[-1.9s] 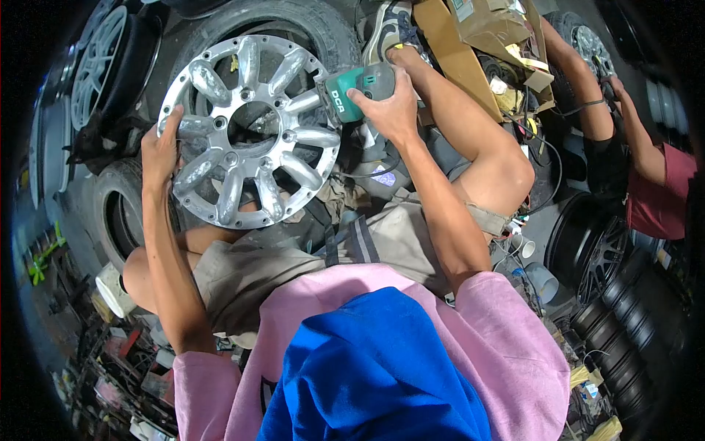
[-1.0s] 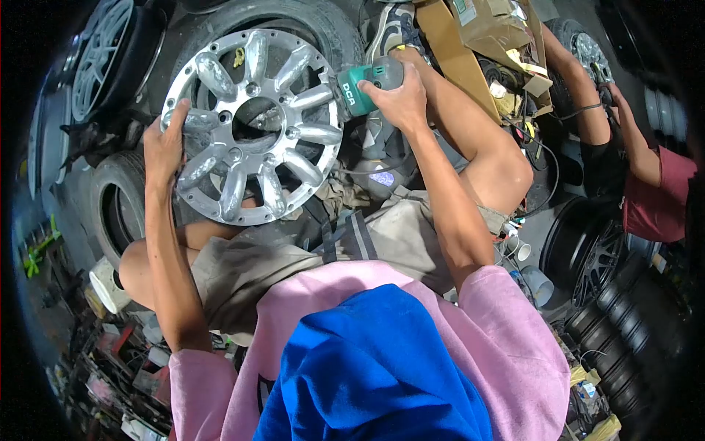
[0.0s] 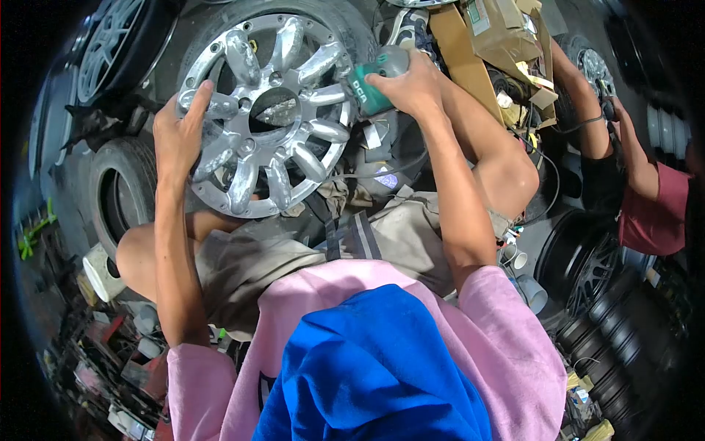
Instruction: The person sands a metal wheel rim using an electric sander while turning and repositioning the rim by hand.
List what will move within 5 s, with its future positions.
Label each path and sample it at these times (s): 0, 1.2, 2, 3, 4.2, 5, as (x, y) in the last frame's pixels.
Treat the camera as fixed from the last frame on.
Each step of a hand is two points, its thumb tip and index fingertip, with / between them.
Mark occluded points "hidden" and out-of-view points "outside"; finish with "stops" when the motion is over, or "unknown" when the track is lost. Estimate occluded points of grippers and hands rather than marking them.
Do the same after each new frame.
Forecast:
silver spoked metal wheel rim: (273, 111) (270, 118) (254, 104) (252, 110) (253, 110) (251, 118)
green and gray electric sander: (374, 82) (361, 91) (372, 120) (358, 121) (364, 113) (364, 99)
left hand: (207, 86)/(201, 96) (202, 96)/(193, 103) (191, 63)/(179, 69) (191, 63)/(178, 74) (194, 63)/(177, 73) (172, 74)/(176, 94)
right hand: (372, 78)/(405, 59) (374, 111)/(378, 68) (388, 142)/(388, 99) (374, 144)/(368, 101) (368, 126)/(384, 85) (360, 99)/(397, 74)

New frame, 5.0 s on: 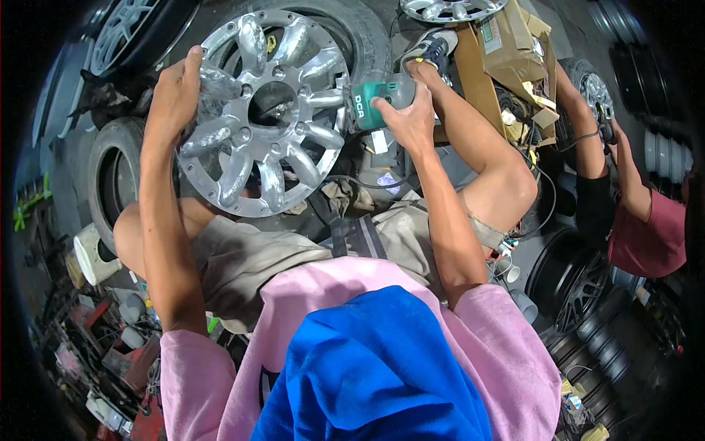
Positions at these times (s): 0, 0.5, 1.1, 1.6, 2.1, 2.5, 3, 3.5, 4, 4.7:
green and gray electric sander: (379, 101) (380, 95) (379, 93) (378, 92) (365, 91) (359, 90) (366, 89) (363, 86) (337, 87) (342, 90)
left hand: (200, 49)/(198, 72) (213, 43)/(220, 69) (212, 42)/(221, 61) (209, 43)/(215, 68) (197, 59)/(199, 85) (200, 58)/(204, 82) (197, 59)/(209, 74) (199, 59)/(210, 77) stops
right hand: (375, 101)/(412, 82) (376, 96)/(411, 76) (376, 89)/(408, 69) (374, 93)/(409, 72) (359, 97)/(395, 72) (353, 95)/(391, 68) (359, 91)/(398, 65) (356, 90)/(395, 65) (325, 101)/(363, 69) (334, 98)/(375, 67)

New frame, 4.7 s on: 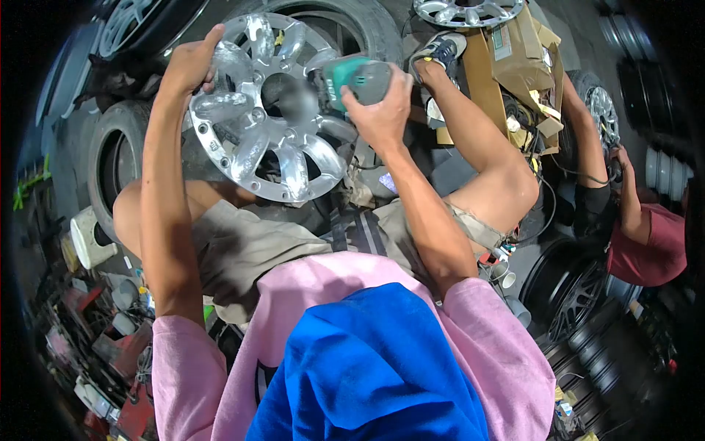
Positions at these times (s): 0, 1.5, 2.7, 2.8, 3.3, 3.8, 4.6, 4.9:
silver spoked metal wheel rim: (280, 99) (302, 86) (297, 83) (295, 82) (292, 83) (293, 82) (304, 83) (330, 97)
green and gray electric sander: (355, 84) (384, 103) (399, 52) (384, 52) (376, 56) (370, 54) (401, 55) (431, 65)
left hand: (226, 24)/(218, 60) outside/(278, 12) (289, 20)/(266, 16) (296, 17)/(270, 17) (300, 17)/(272, 14) (297, 11)/(270, 14) (312, 17)/(278, 10) (361, 44)/(323, 28)
right hand: (346, 90)/(388, 63) (378, 126)/(398, 83) (399, 49)/(431, 38) (380, 51)/(419, 31) (368, 56)/(410, 25) (358, 66)/(395, 30) (394, 58)/(435, 38) (425, 65)/(468, 60)

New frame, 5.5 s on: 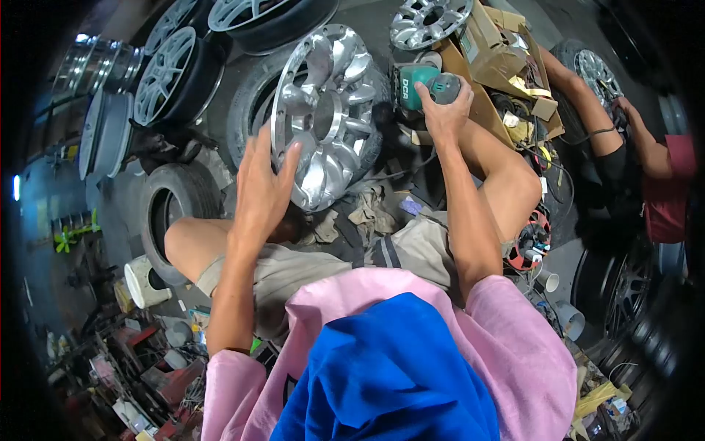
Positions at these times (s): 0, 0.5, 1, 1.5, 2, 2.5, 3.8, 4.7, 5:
silver spoked metal wheel rim: (325, 116) (294, 146) (287, 125) (288, 120) (288, 120) (288, 120) (280, 142) (275, 154) (277, 153)
green and gray electric sander: (425, 88) (407, 103) (367, 141) (353, 139) (347, 132) (343, 137) (353, 136) (336, 139) (351, 142)
left hand: (297, 143)/(283, 124) (249, 99)/(251, 117) (260, 75)/(249, 90) (263, 77)/(255, 83) (261, 72)/(256, 77) (268, 68)/(262, 71) (237, 108)/(235, 120) (231, 130)/(231, 143) (232, 129)/(234, 141)
right hand: (417, 85)/(455, 78) (401, 105)/(433, 85) (369, 154)/(381, 122) (357, 151)/(365, 119) (350, 148)/(359, 116) (347, 154)/(352, 122) (348, 139)/(378, 112) (348, 156)/(340, 126) (360, 158)/(351, 128)

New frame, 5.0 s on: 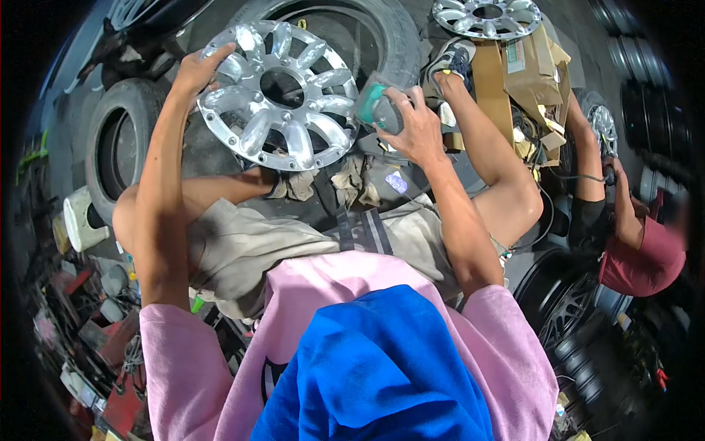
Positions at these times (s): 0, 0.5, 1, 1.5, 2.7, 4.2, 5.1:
silver spoked metal wheel rim: (281, 89) (282, 88) (284, 87) (293, 84) (296, 83) (326, 70) (320, 66)
left hand: (236, 46)/(230, 61) (239, 40)/(229, 59) (240, 38)/(232, 57) (249, 40)/(238, 49) (253, 40)/(240, 48) outside (332, 5)/outside
right hand: (381, 125)/(388, 92) (377, 127)/(384, 92) (369, 125)/(376, 91) (384, 106)/(425, 88) (374, 98)/(421, 83) (380, 125)/(389, 80) (385, 124)/(410, 89)

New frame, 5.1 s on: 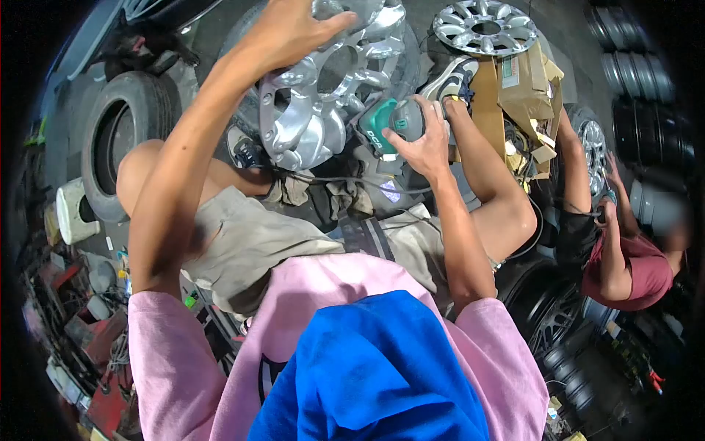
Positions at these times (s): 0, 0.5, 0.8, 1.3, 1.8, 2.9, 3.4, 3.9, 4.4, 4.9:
silver spoked metal wheel rim: (335, 72) (341, 81) (343, 88) (346, 86) (350, 87) (345, 72) (343, 71) (341, 67) (338, 71) (330, 68)
green and gray electric sander: (390, 122) (385, 110) (388, 108) (389, 107) (390, 107) (385, 108) (378, 104) (378, 111) (377, 116) (392, 115)
left hand: (352, 15)/(336, 2) (367, 23)/(339, 7) (383, 22)/(350, 10) (384, 23)/(354, 10) (390, 24)/(360, 9) outside outside outside outside (349, 3)/outside
right hand: (387, 132)/(412, 100) (379, 116)/(419, 90) (382, 111)/(425, 88) (386, 104)/(429, 86) (384, 95)/(428, 86) (378, 124)/(405, 94) (368, 119)/(397, 87) (366, 128)/(398, 95) (367, 129)/(403, 102) (385, 112)/(427, 102)

